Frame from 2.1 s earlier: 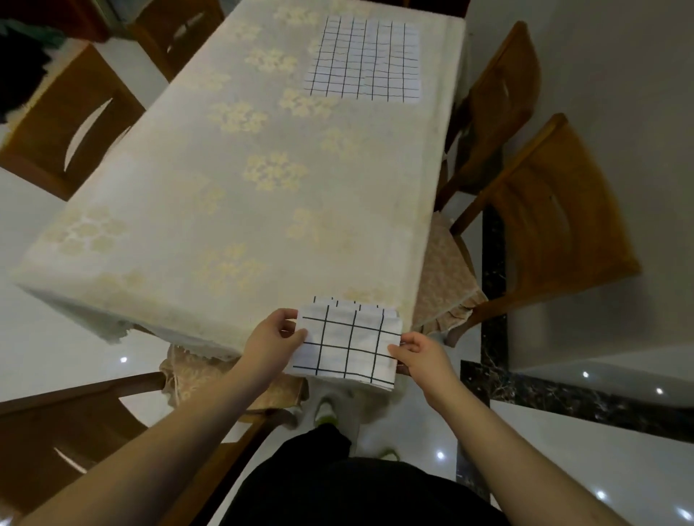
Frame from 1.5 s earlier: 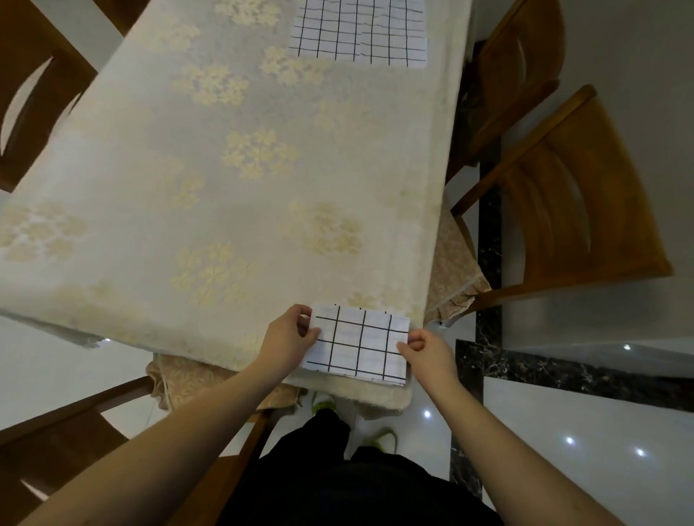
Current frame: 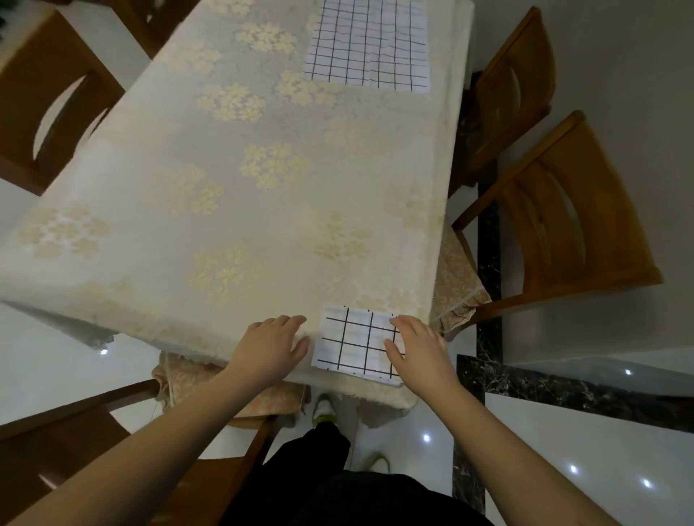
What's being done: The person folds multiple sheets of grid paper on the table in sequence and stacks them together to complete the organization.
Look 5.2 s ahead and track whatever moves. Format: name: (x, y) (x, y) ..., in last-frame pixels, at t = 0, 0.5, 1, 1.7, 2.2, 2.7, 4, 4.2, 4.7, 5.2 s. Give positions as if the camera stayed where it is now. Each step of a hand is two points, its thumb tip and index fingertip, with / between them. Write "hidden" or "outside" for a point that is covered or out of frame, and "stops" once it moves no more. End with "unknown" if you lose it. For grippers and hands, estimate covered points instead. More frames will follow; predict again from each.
left hand: (308, 335)/(305, 312) (314, 486)/(295, 428) outside unknown
right hand: (387, 337)/(390, 317) (362, 434)/(364, 395) outside/(234, 513) outside outside outside outside outside outside outside

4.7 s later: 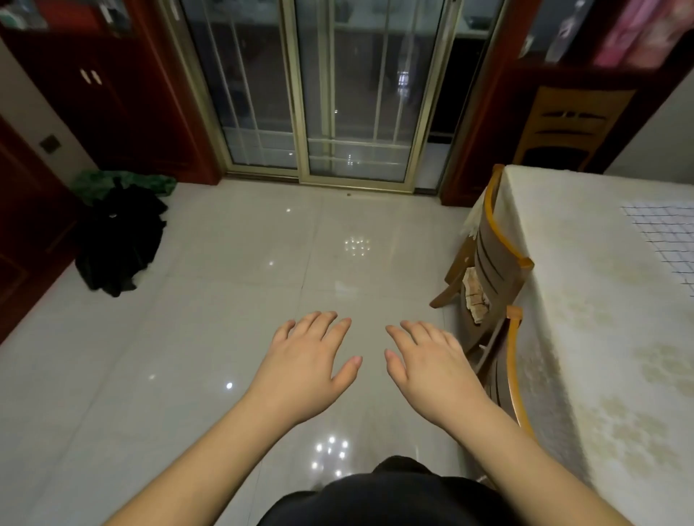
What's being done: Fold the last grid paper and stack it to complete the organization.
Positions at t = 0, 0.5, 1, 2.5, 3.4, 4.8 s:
white grid-patterned sheet: (670, 241) (670, 241) (670, 241) (670, 241) (670, 241) outside
left hand: (357, 355)/(346, 320) (425, 221)/(419, 206) (442, 162)/(435, 159) (525, 81)/(533, 85) (629, 93)/(642, 104) (627, 207)/(641, 225)
right hand: (387, 345)/(384, 319) (437, 232)/(435, 237) (458, 171)/(460, 180) (533, 100)/(538, 113) (624, 104)/(635, 119) (643, 232)/(657, 250)

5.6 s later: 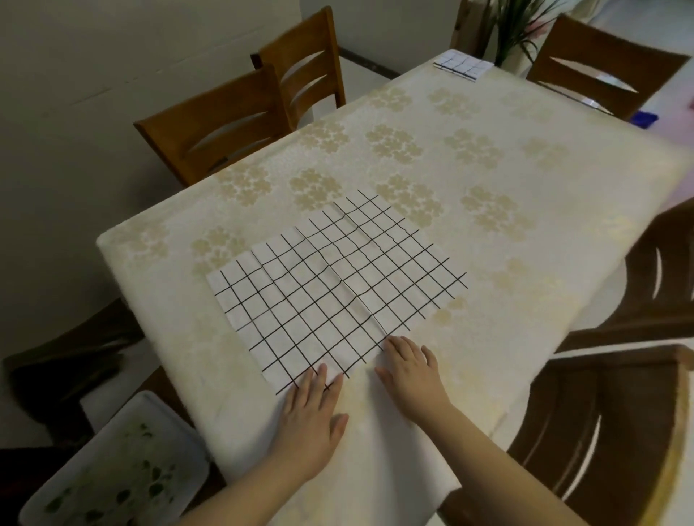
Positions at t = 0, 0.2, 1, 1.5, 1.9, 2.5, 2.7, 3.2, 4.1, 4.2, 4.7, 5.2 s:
white grid-patterned sheet: (337, 285) (337, 313) (357, 355) (361, 352) (355, 351) (353, 343) (354, 327) (342, 356) (309, 420) (312, 423) (339, 408) (343, 414)
left hand: (341, 424)/(333, 391) (358, 465)/(350, 423) (330, 375)/(333, 351) (307, 320)/(313, 295) (297, 289)/(285, 281) (293, 278)/(288, 271) (286, 274)/(290, 265) (262, 267)/(268, 259) (224, 305)/(242, 290) (241, 310)/(257, 298) (283, 322)/(287, 307) (281, 414)/(279, 413)
right hand: (378, 363)/(386, 338) (397, 388)/(403, 359) (411, 400)/(421, 372) (421, 387)/(427, 368) (419, 384)/(425, 375) (423, 379)/(428, 380) (429, 379)/(437, 378) (451, 386)/(461, 382) (446, 441)/(441, 430) (445, 433)/(439, 418) (440, 378)/(446, 376) (383, 357)/(380, 348)

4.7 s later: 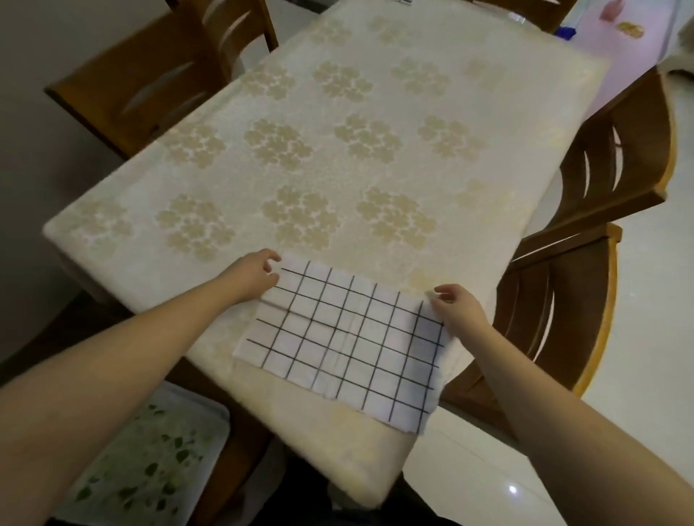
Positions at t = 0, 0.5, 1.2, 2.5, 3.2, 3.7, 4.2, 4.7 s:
white grid-patterned sheet: (347, 337) (352, 341) (365, 323) (379, 259) (359, 326) (353, 326) (350, 350) (354, 348)
left hand: (280, 273)/(279, 259) (299, 350)/(297, 351) (304, 356)/(305, 358) (363, 262)/(367, 264) (314, 319)/(315, 319) (301, 317)/(307, 300) (298, 322)/(301, 322) (314, 334)/(313, 323)
right hand: (430, 291)/(434, 289) (377, 286)/(372, 279) (383, 262)/(386, 262) (389, 203)/(389, 174) (411, 315)/(412, 310) (402, 320)/(402, 305) (397, 329)/(404, 333) (393, 332)/(405, 327)

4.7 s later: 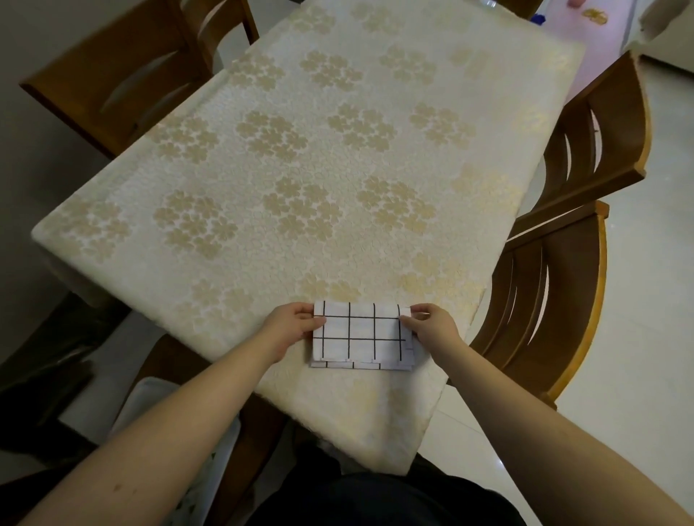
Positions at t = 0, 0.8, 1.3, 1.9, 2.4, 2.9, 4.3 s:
white grid-patterned sheet: (363, 334) (365, 317) (497, 366) outside outside outside outside
left hand: (323, 323)/(321, 313) (303, 281)/(313, 275) (423, 346)/(435, 327) outside outside outside outside
right hand: (400, 316)/(410, 310) (427, 304)/(417, 306) (589, 371)/(566, 369) outside outside outside outside

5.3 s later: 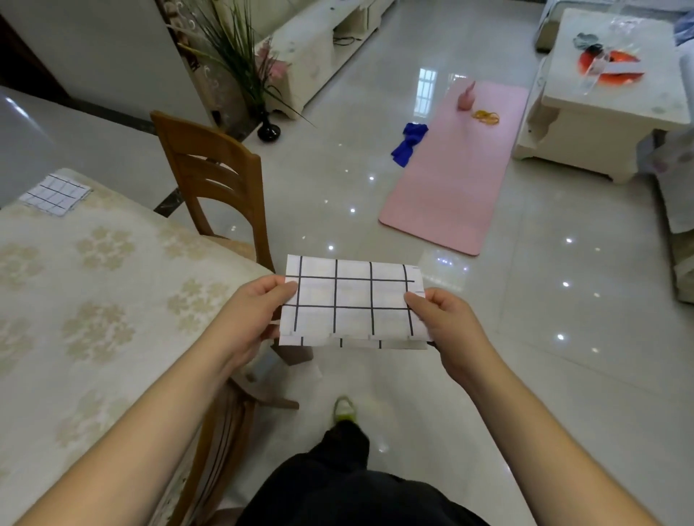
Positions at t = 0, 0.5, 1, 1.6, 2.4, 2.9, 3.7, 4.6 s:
white grid-patterned sheet: (354, 302) (324, 169) (317, 112) (284, 57) (203, 29) (158, 12) (53, 27) (21, 94)
left hand: (294, 284)/(306, 294) (277, 161)/(286, 170) (277, 109)/(284, 118) (252, 58)/(255, 63) (178, 34)/(185, 39) (139, 18)/(143, 21) (37, 34)/(42, 35) (27, 100)/(35, 108)
right hand: (406, 295)/(408, 307) (360, 150)/(363, 159) (346, 98)/(348, 107) (302, 43)/(302, 46) (212, 13)/(208, 16) outside (50, 15)/(45, 18) (2, 82)/outside

